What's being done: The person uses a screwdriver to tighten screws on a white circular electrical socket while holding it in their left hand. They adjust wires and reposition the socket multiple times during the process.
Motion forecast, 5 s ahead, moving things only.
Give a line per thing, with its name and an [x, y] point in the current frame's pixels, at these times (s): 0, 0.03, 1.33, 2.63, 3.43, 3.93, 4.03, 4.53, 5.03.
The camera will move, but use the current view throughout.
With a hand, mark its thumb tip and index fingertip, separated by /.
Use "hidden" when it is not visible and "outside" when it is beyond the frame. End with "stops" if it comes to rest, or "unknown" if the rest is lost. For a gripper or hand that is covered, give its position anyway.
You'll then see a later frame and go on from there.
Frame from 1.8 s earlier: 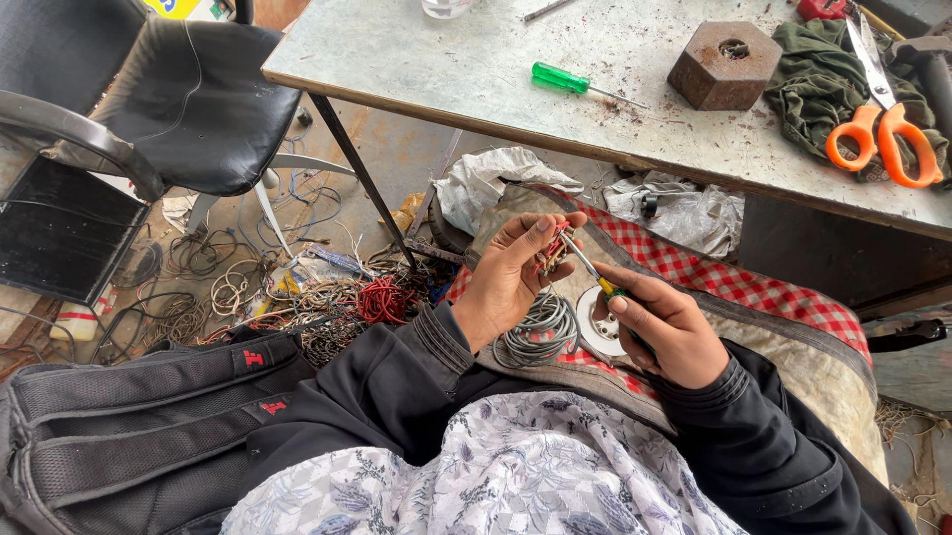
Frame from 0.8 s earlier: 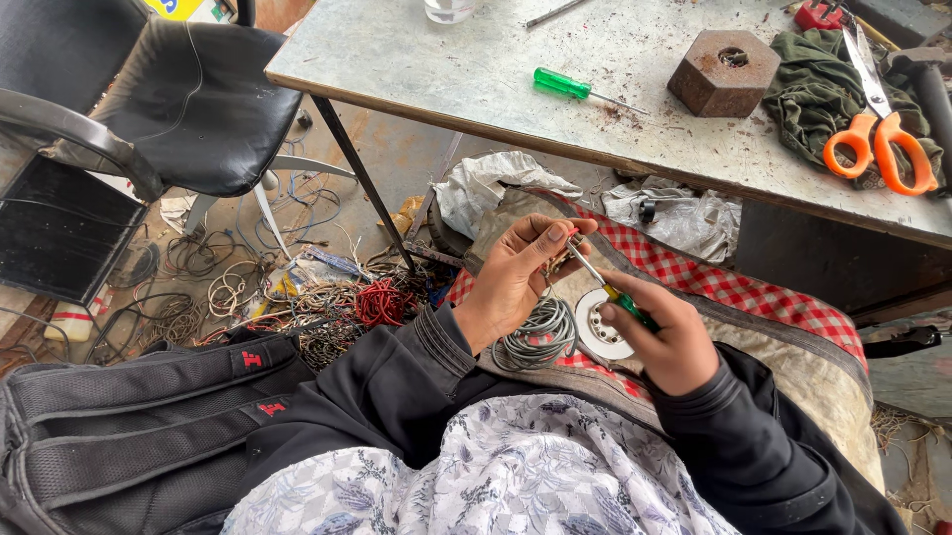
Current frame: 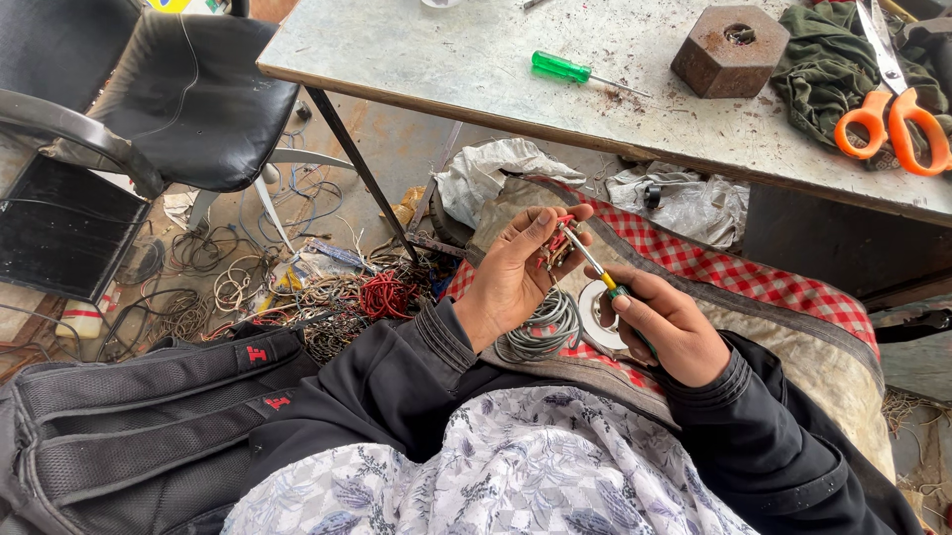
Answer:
green and yellow handled screwdriver: [605, 278] [605, 278] [612, 284] [609, 279] [579, 294] [582, 286] [585, 285] stops
small socket part with red wires: [558, 245] [558, 245] [555, 251] [551, 260] [553, 290] [568, 292] stops
left hand: [542, 215]/[559, 218] [542, 215]/[559, 218] [554, 224]/[561, 226] [537, 218]/[572, 230] [542, 225]/[584, 249] [559, 248]/[580, 261] [565, 251]/[584, 263] [572, 257]/[594, 256] [566, 253]/[591, 257]
right hand: [624, 298]/[599, 272] [623, 298]/[599, 272] [607, 304]/[605, 266] [605, 299]/[605, 265] [572, 319]/[586, 289] [573, 307]/[589, 281] [576, 306]/[588, 279] stops

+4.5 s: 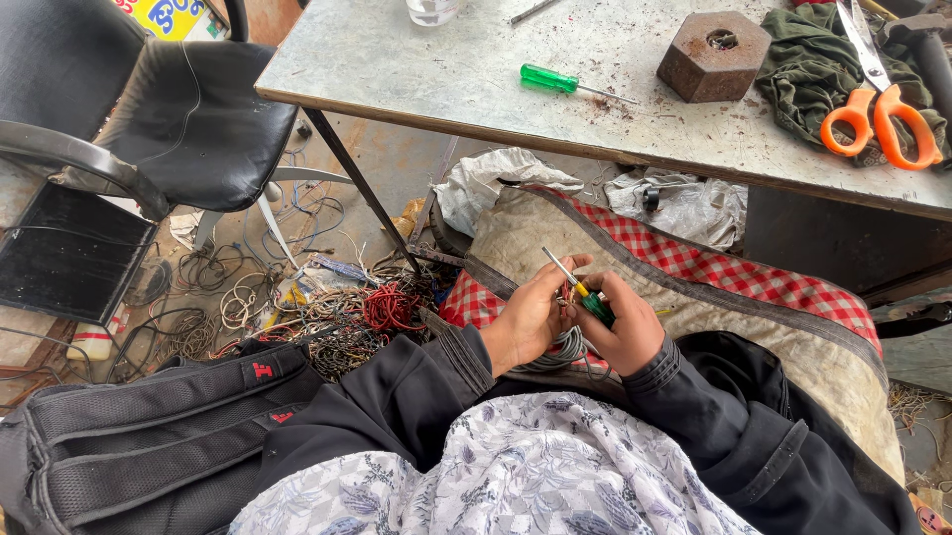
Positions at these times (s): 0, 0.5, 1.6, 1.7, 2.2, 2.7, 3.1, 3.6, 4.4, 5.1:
small socket part with red wires: [562, 300] [561, 295] [557, 296] [558, 296] [549, 286] [539, 268] [534, 264] [530, 260] [541, 271] [537, 272]
left hand: [564, 262]/[587, 261] [559, 259]/[583, 262] [557, 252]/[575, 274] [556, 252]/[574, 274] [537, 239]/[562, 262] [525, 224]/[567, 239] [524, 220]/[575, 227] [519, 218]/[572, 233] [536, 233]/[577, 225] [539, 233]/[586, 238]
right hand: [573, 311]/[582, 287] [573, 308]/[585, 287] [572, 307]/[589, 287] [572, 307]/[589, 287] [575, 306]/[592, 285] [583, 304]/[588, 285] [598, 295]/[587, 284] [600, 301]/[575, 293] [597, 305]/[572, 301] [597, 306]/[568, 307]

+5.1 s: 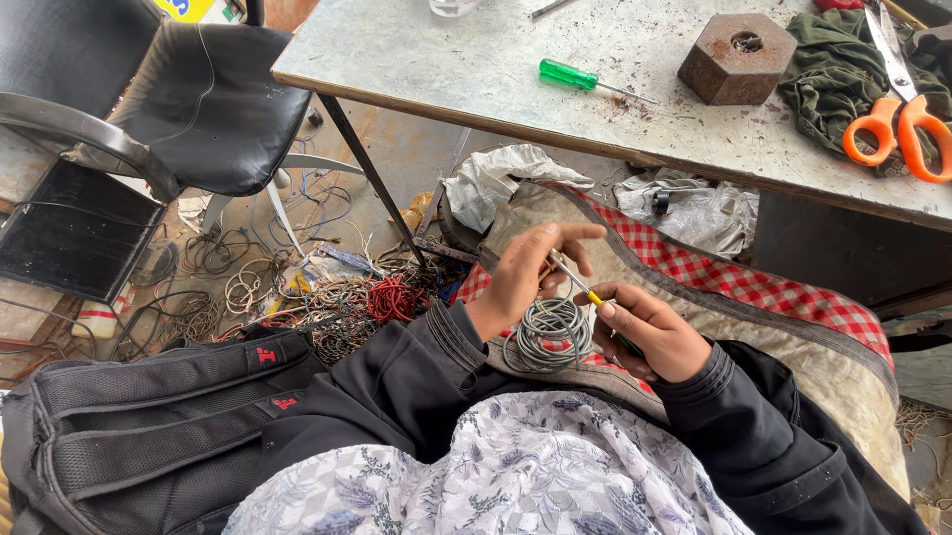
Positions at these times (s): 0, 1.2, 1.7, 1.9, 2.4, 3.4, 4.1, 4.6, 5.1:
green and yellow handled screwdriver: [595, 299] [600, 301] [599, 300] [599, 302] [599, 300] [612, 286] [624, 269] [596, 282] [596, 286]
small socket part with red wires: [549, 267] [547, 265] [549, 262] hidden hidden hidden [600, 275] [553, 252] [561, 261]
left hand: [552, 228]/[599, 236] [545, 229]/[592, 221] [545, 229]/[593, 219] [550, 236]/[593, 225] [557, 243]/[592, 240] [599, 272]/[632, 264] [583, 257]/[606, 262] [541, 221]/[576, 225] [553, 230]/[586, 238]
right hand: [608, 304]/[578, 304] [618, 306]/[583, 309] [618, 305]/[582, 311] [617, 307]/[581, 313] [597, 319]/[596, 292] [598, 303]/[607, 280] [609, 291]/[621, 266] [610, 300]/[592, 278] [613, 298]/[586, 281]

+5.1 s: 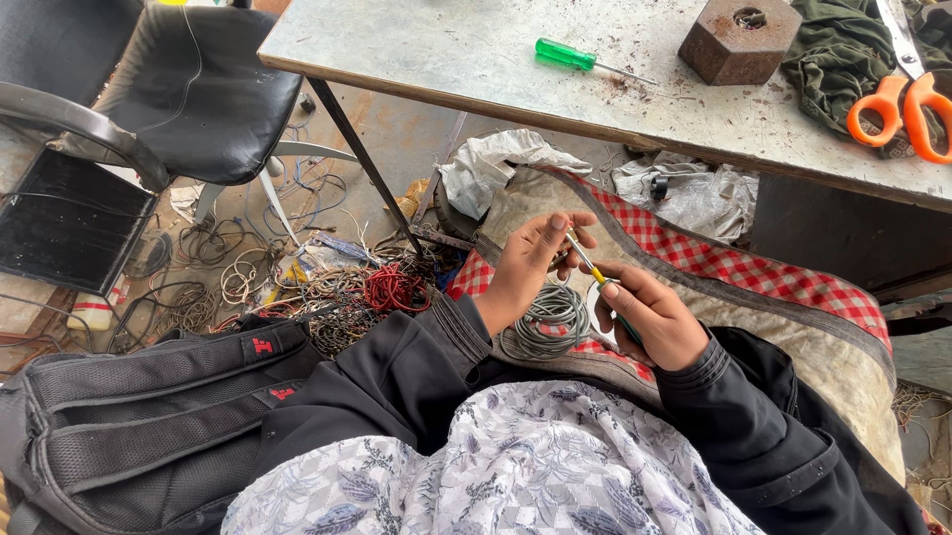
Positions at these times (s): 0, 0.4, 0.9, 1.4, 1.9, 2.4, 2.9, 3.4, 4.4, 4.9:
green and yellow handled screwdriver: [598, 275] [597, 276] [594, 281] [597, 283] [594, 283] [596, 280] [600, 280] [599, 284] [599, 280] [626, 287]
small socket part with red wires: [562, 250] [555, 245] [548, 248] [557, 246] [557, 247] [557, 249] [557, 250] [553, 248] [566, 264] [573, 272]
left hand: [555, 217]/[588, 226] [544, 211]/[586, 219] [539, 215]/[585, 220] [549, 228]/[584, 224] [547, 231]/[582, 228] [546, 229]/[579, 226] [547, 226]/[590, 224] [538, 225]/[582, 221] [550, 233]/[578, 221] [567, 235]/[613, 241]
right hand: [616, 287]/[588, 270] [617, 286]/[585, 273] [613, 288]/[579, 278] [614, 294]/[584, 281] [595, 299]/[589, 270] [593, 299]/[587, 262] [609, 294]/[601, 277] [619, 287]/[585, 292] [600, 302]/[594, 271] [610, 289]/[623, 270]

